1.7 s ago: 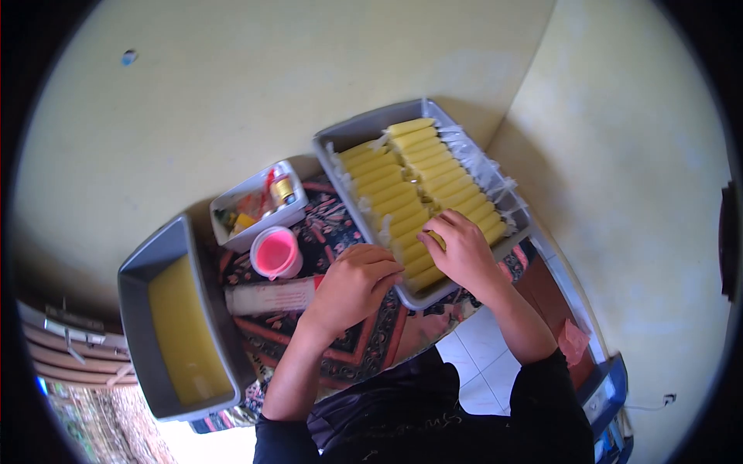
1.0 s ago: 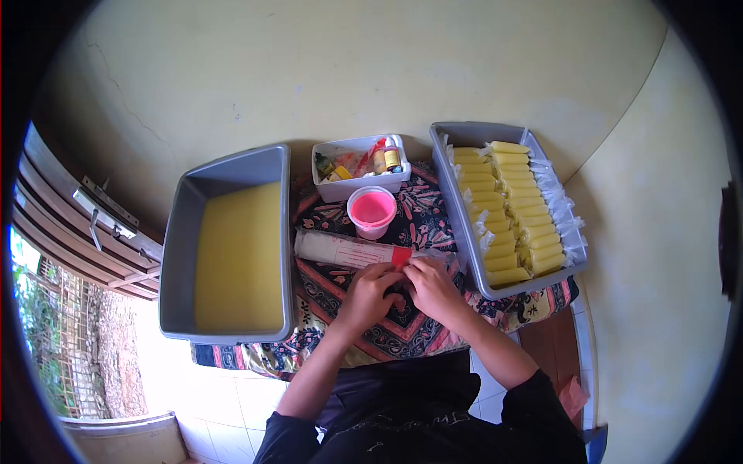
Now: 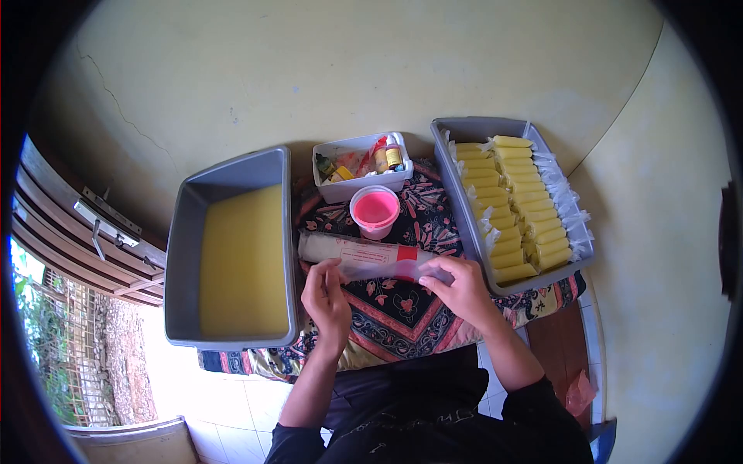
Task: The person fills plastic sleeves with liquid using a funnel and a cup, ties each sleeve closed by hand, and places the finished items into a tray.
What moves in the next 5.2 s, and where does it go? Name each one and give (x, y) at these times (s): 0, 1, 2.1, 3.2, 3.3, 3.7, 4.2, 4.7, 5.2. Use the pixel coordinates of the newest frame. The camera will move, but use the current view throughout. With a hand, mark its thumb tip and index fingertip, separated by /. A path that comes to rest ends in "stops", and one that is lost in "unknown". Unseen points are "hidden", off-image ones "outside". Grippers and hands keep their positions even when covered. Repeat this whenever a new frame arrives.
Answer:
pink plastic funnel: (375, 209) (375, 209) (378, 165) (363, 195) (363, 196) (336, 202) (335, 219) (366, 218) (371, 219)
translucent white plastic cup: (375, 216) (375, 216) (375, 216) (375, 216) (375, 216) (375, 216) (375, 195) (371, 162) (374, 153)
clear plastic sleeve: (381, 270) (370, 252) (355, 250) (357, 274) (357, 275) (352, 271) (349, 279) (364, 281) (370, 282)
left hand: (330, 265)/(336, 261) (367, 242)/(371, 238) (351, 224)/(348, 223) (366, 224)/(363, 215) (367, 225)/(365, 215) (348, 227)/(349, 218) (343, 244)/(346, 237) (367, 242)/(368, 232) (375, 241)/(375, 227)
right hand: (424, 276)/(427, 266) (374, 252)/(349, 210) (402, 171)/(399, 168) (384, 202)/(382, 194) (385, 204)/(381, 193) (390, 195)/(394, 184) (390, 201)/(395, 204) (392, 189)/(399, 178) (398, 207)/(401, 191)

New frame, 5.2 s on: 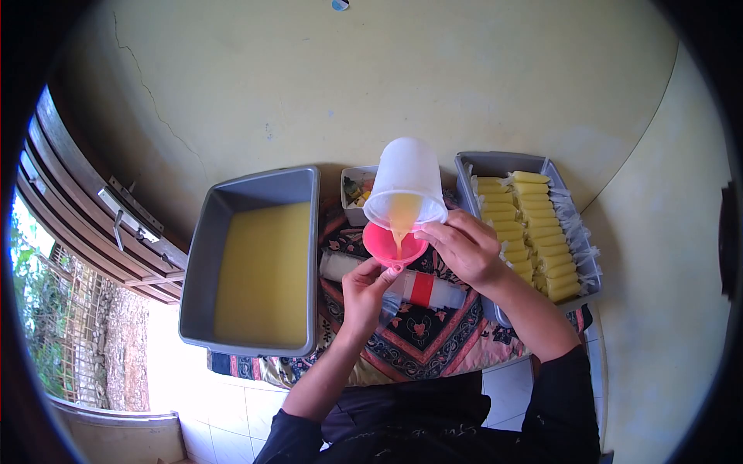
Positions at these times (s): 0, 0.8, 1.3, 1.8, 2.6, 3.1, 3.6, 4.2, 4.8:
pink plastic funnel: (395, 245) (396, 250) (388, 227) (338, 234) (166, 262) (172, 272) (172, 272) (161, 277) (166, 273)
translucent white plastic cup: (406, 186) (406, 197) (416, 170) (279, 246) (221, 298) (228, 265) (245, 224) (213, 268) (252, 213)
clear plastic sleeve: (389, 304) (388, 305) (381, 289) (347, 304) (225, 316) (217, 313) (213, 312) (211, 314) (211, 307)
left hand: (397, 266)/(398, 252) (397, 269)/(396, 253) (387, 256)/(387, 242) (343, 270)/(348, 259) (191, 290)/(192, 275) (193, 292)/(194, 282) (190, 289)/(193, 284) (182, 294)/(184, 287) (186, 290)/(187, 281)
right hand: (423, 236)/(428, 223) (436, 238)/(434, 229) (445, 211)/(452, 202) (450, 197)/(444, 181) (312, 256)/(315, 246) (279, 231)/(276, 228) (284, 223)/(284, 225) (271, 278)/(269, 275) (282, 218)/(283, 220)

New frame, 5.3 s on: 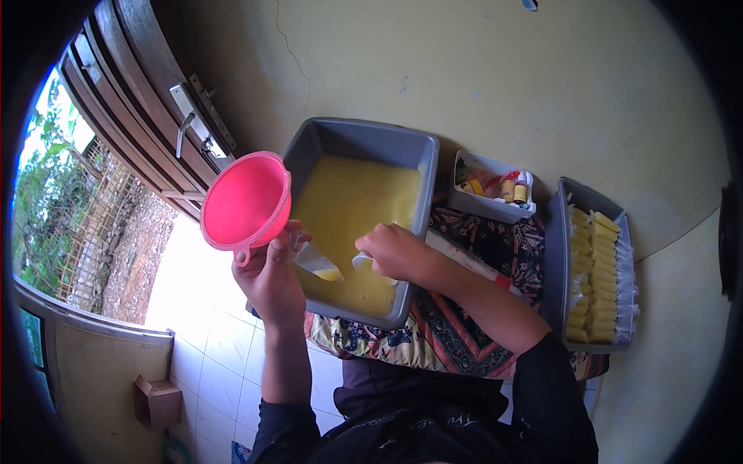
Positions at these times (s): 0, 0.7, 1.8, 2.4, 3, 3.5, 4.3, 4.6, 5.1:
pink plastic funnel: (246, 202) (257, 205) (273, 208) (268, 178) (651, 305) (597, 296) (611, 300) stops
translucent white plastic cup: (366, 260) (385, 241) (390, 227) (408, 219) (548, 243) (598, 223) (603, 233) (604, 233) (607, 227)
clear plastic sleeve: (317, 262) (330, 274) (337, 275) (345, 260) (508, 311) (500, 318) stops
left hand: (275, 229)/(279, 217) (283, 234)/(293, 219) (296, 238)/(305, 220) (291, 216)/(302, 200) (509, 265)/(510, 251) (513, 292)/(515, 282) (521, 284)/(522, 272) stops
right hand: (375, 251)/(372, 249) (405, 230)/(411, 228) (408, 217)/(414, 216) (426, 207)/(431, 208) (546, 228)/(549, 228) (589, 216)/(594, 221) (589, 225)/(599, 234) (589, 227)/(599, 235) (595, 221)/(601, 228)

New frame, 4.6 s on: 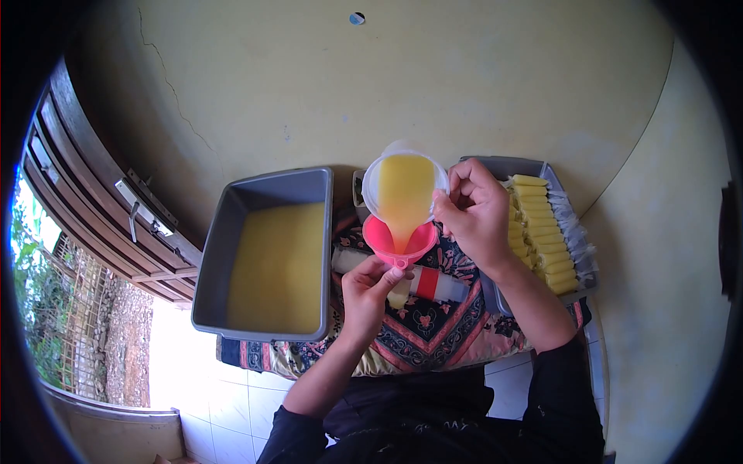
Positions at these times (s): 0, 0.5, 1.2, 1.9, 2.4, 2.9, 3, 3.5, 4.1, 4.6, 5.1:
pink plastic funnel: (399, 242) (396, 247) (362, 230) (364, 224) (425, 208) (420, 226) (414, 230) stops
translucent white plastic cup: (405, 186) (408, 180) (418, 214) (407, 237) (410, 236) stops
clear plastic sleeve: (398, 295) (396, 297) (377, 282) (379, 282) (398, 286) (394, 271) (392, 273) (419, 247) (419, 270) (417, 266) (403, 280)
left hand: (401, 265)/(404, 259) (401, 269)/(404, 258) (372, 251)/(379, 249) (374, 253)/(377, 244) (397, 254)/(398, 245) (392, 253)/(395, 252) (393, 254)/(395, 250) (380, 244)/(410, 239) (413, 251)/(439, 257) (410, 257)/(428, 274) (405, 258)/(407, 278)
right hand: (434, 188)/(449, 191) (437, 180)/(450, 184) (437, 214)/(444, 216) (421, 236)/(427, 238) (409, 249)/(419, 229) (417, 242)/(424, 233) (420, 247)/(425, 233) (424, 218)/(428, 218) (429, 233)/(431, 240) (432, 229)/(430, 239) (420, 252)/(406, 236)

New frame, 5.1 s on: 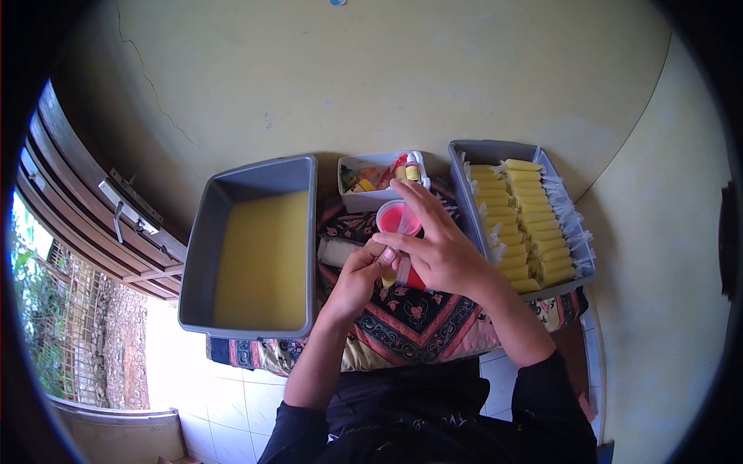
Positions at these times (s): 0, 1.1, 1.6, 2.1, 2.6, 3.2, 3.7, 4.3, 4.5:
clear plastic sleeve: (390, 271) (399, 271) (397, 272) hidden hidden (396, 292) (386, 288) (393, 286) (392, 285)
left hand: (392, 248)/(394, 269) (395, 273)/(391, 282) (404, 275)/(403, 267) (403, 278)/(406, 270) (412, 287)/(414, 278) (405, 285)/(402, 281) (395, 286)/(393, 276) (406, 284)/(404, 281) (403, 282)/(399, 279)
right hand: (408, 241)/(392, 225) (416, 251)/(422, 268) (415, 249)/(404, 259) (404, 264)/(414, 267) (418, 272)/(424, 267) (408, 268)/(412, 275) (405, 280)/(406, 284) (413, 277)/(416, 277) (408, 281)/(411, 273)

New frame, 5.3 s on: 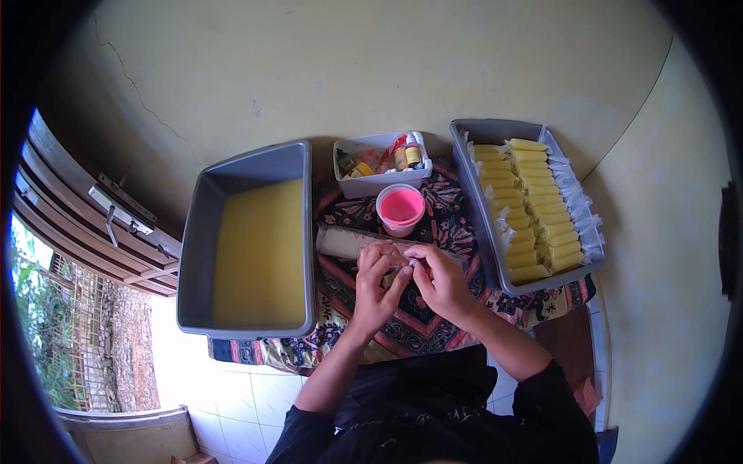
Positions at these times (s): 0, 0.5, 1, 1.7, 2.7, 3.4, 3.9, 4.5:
clear plastic sleeve: (398, 271) (395, 276) (396, 293) (418, 290) (424, 288) (412, 282) (414, 293) (419, 293)
left hand: (411, 269)/(404, 262) (398, 273)/(393, 265) (391, 277)/(397, 266) (408, 287)/(404, 282) (420, 287)/(408, 273) (413, 290)/(397, 268) (415, 279)/(402, 274) (421, 284)/(420, 277)
right hand: (414, 259)/(413, 250) (407, 272)/(400, 260) (401, 273)/(401, 271) (425, 258)/(424, 269) (436, 250)/(434, 263) (425, 258)/(423, 266) (423, 271)/(423, 277) (425, 266)/(425, 272)

